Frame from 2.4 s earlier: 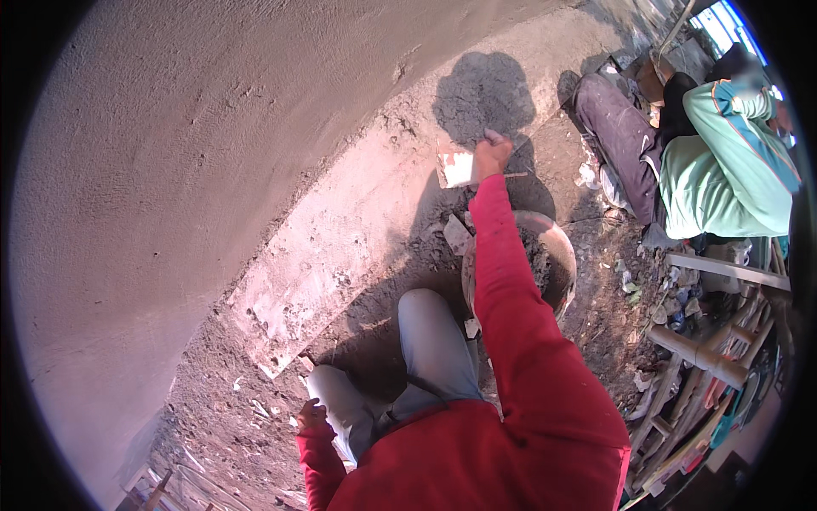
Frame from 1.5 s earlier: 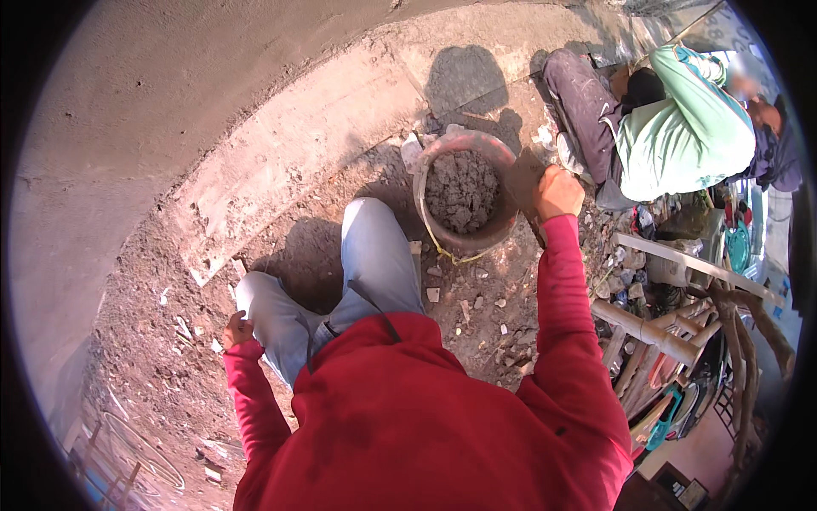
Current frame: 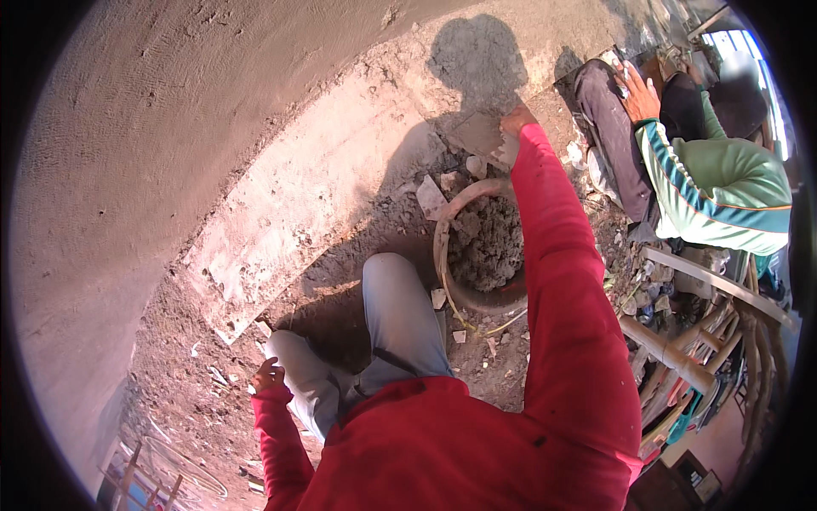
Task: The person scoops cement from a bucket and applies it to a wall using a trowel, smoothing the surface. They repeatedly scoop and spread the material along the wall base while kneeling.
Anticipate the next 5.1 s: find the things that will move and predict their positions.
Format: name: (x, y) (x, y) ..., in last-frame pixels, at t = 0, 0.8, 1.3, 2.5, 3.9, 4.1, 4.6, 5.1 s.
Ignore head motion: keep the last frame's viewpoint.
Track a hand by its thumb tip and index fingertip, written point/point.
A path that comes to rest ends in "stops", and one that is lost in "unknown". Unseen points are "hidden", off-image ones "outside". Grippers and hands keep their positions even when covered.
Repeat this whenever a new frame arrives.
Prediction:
rectangular steel trowel: (485, 138) (458, 93) (458, 124) (559, 234) (257, 337) (246, 368) (252, 371) (270, 393)
left hand: (280, 368)/(276, 360) (276, 399)/(272, 390) (280, 393)/(274, 382) (282, 381)/(278, 373) (257, 368)/(264, 360) (244, 391)/(250, 381) (251, 395)/(255, 379) (276, 421)/(284, 414)
right hand: (504, 123)/(508, 125) (469, 57)/(471, 54) (497, 78)/(494, 71) (574, 241)/(576, 241) (455, 322)/(452, 316) (471, 327)/(481, 315) (461, 334)/(472, 321) (439, 374)/(448, 359)

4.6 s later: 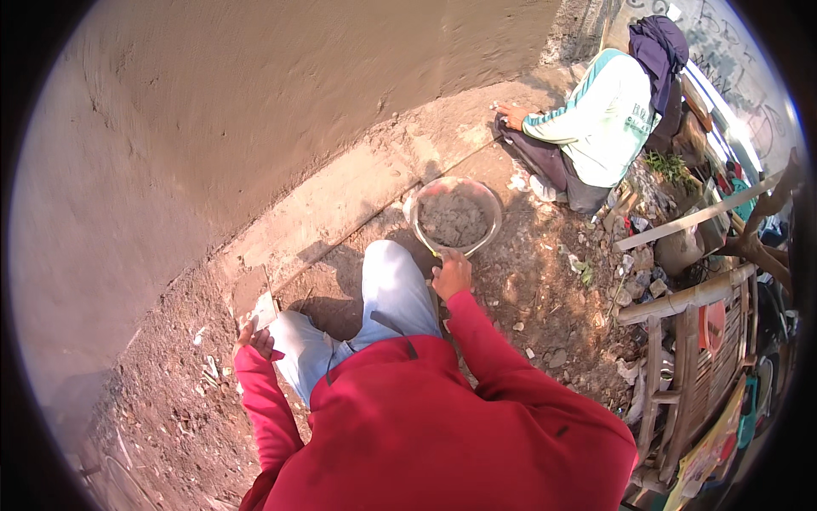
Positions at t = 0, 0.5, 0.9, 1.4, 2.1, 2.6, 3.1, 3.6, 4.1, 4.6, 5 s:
rectangular steel trowel: (255, 300) (281, 233) (270, 223) (228, 305) (201, 369) (194, 348) (179, 226) (191, 174) (226, 152) (199, 257) (227, 347)
pink cement bucket with yellow handle: (456, 217) (456, 217) (456, 217) (456, 217) (456, 217) (460, 220) (466, 200) (460, 270) (435, 456) (419, 481) (415, 482)
left hand: (244, 320)/(253, 320) (268, 275)/(278, 274) (262, 276)/(274, 266) (213, 358)/(221, 360) (177, 421)/(187, 428) (166, 407)/(173, 418) (125, 224)/(124, 265) (151, 165)/(148, 183) (194, 134)/(189, 148) (150, 246)/(145, 255) (170, 328)/(173, 333)
right hand: (435, 269)/(440, 255) (414, 275)/(421, 267) (414, 306)/(433, 286) (405, 328)/(412, 345) (394, 339)/(403, 354) (470, 254)/(454, 258) (486, 211)/(470, 212) (490, 281)/(465, 281) (478, 486)/(456, 475) outside/(403, 501) outside

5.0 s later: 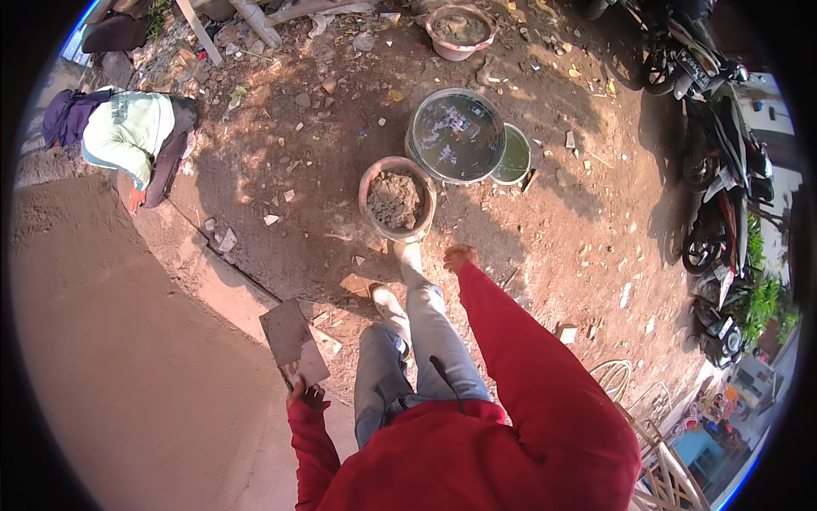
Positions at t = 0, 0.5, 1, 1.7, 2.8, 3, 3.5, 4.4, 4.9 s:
rectangular steel trowel: (294, 345) (356, 278) (388, 269) (366, 197) (373, 221) (355, 226) (348, 232) (356, 233) (359, 230)
clear printed plastic cup: (456, 124) (456, 124) (456, 124) (456, 124) (456, 124) (453, 122) (458, 157) (432, 204) (421, 227)
left hand: (294, 378)/(301, 377) (356, 319)/(363, 315) (396, 301)/(404, 298) (378, 218)/(381, 211) (385, 244)/(383, 241) (372, 251)/(366, 245) (363, 261)/(359, 257) (368, 259)/(367, 251) (368, 254)/(370, 249)
right hand: (446, 243)/(444, 247) (396, 326)/(399, 309) (473, 228)/(475, 215) (441, 171)/(447, 156) (456, 104)/(452, 101) (459, 97)/(461, 98) (457, 121)/(457, 116) (445, 162)/(440, 159) (431, 182)/(427, 177)

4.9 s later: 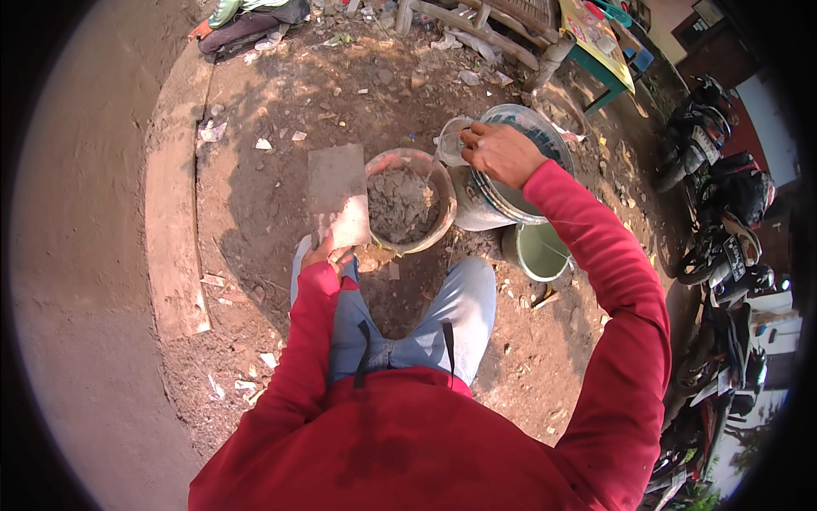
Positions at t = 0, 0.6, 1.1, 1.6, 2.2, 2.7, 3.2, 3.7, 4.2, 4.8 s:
rectangular steel trowel: (338, 197) (339, 197) (342, 200) (376, 198) (388, 199) (383, 183) (403, 206) (404, 204) (409, 171) (409, 199)
clear printed plastic cup: (457, 142) (440, 157) (502, 127) (535, 174) (540, 162) (527, 134) stops
left hand: (325, 230)/(331, 236) (325, 231)/(333, 234) (327, 231)/(332, 234) (359, 190)/(350, 189) (390, 196)/(377, 181) (397, 203)/(388, 193) (403, 229)/(400, 222) (415, 229)/(404, 225) (411, 183)/(403, 176) (401, 228)/(398, 217)
right hand: (480, 158)/(478, 151) (459, 174)/(459, 170) (519, 133)/(518, 127) (523, 186)/(541, 168) (521, 182)/(554, 166) (521, 182)/(553, 167) (519, 182)/(547, 172) (521, 184)/(546, 176) (522, 183)/(542, 178) (521, 182)/(540, 178)

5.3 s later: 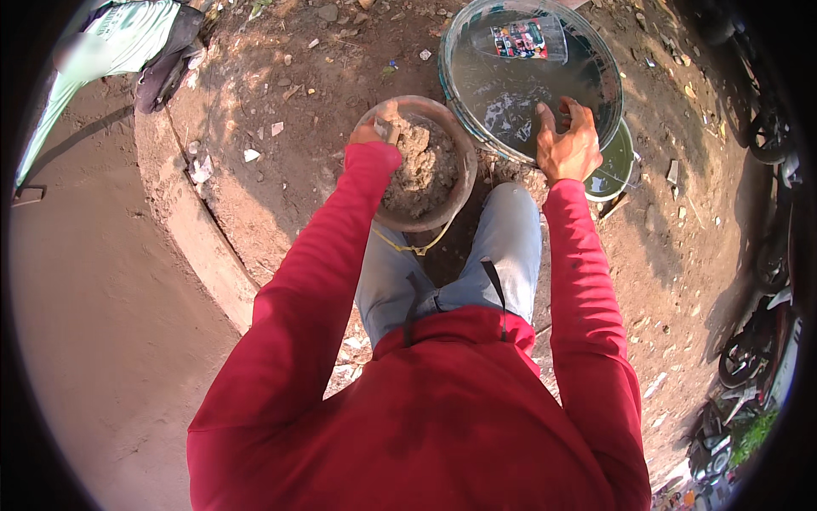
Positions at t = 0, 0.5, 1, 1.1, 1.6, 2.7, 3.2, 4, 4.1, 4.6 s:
rectangular steel trowel: (384, 129) (406, 156) (377, 131) (381, 129) (392, 157) (395, 158) (417, 139) (430, 173) (438, 176) (412, 139)
left hand: (392, 146)/(378, 134) (407, 189)/(405, 182) (382, 143)/(368, 138) (399, 147)/(386, 141) (392, 195)/(389, 181) (383, 192)/(381, 178) (418, 159)/(415, 151) (410, 196)/(413, 187) (421, 195)/(422, 189) (407, 152)/(396, 146)

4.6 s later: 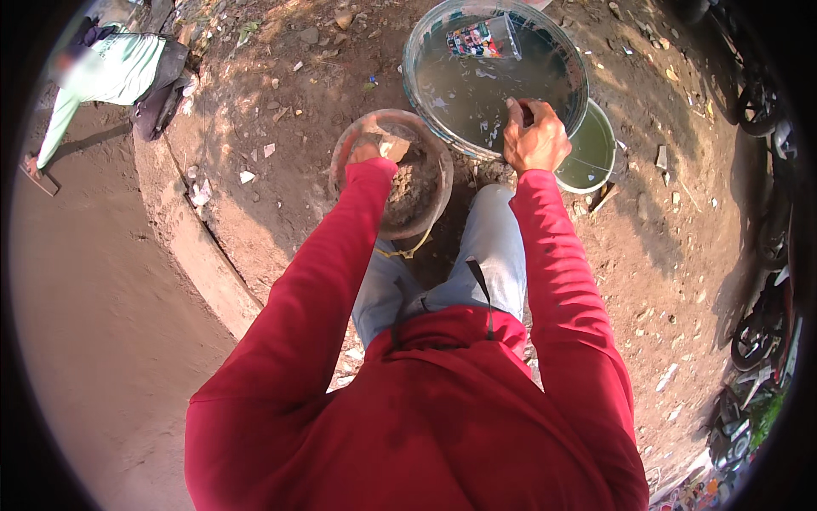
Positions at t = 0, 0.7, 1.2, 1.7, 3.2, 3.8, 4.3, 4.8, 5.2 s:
rectangular steel trowel: (392, 148) (415, 190) (403, 157) (383, 172) (416, 201) (397, 185) (379, 175) (404, 164) (405, 187)
left hand: (388, 161)/(377, 156) (397, 210)/(400, 202) (400, 175)/(395, 167) (372, 191)/(367, 179) (405, 211)/(404, 203) (400, 202)/(393, 192) (373, 164)/(362, 162) (419, 186)/(414, 179) (386, 206)/(384, 190)

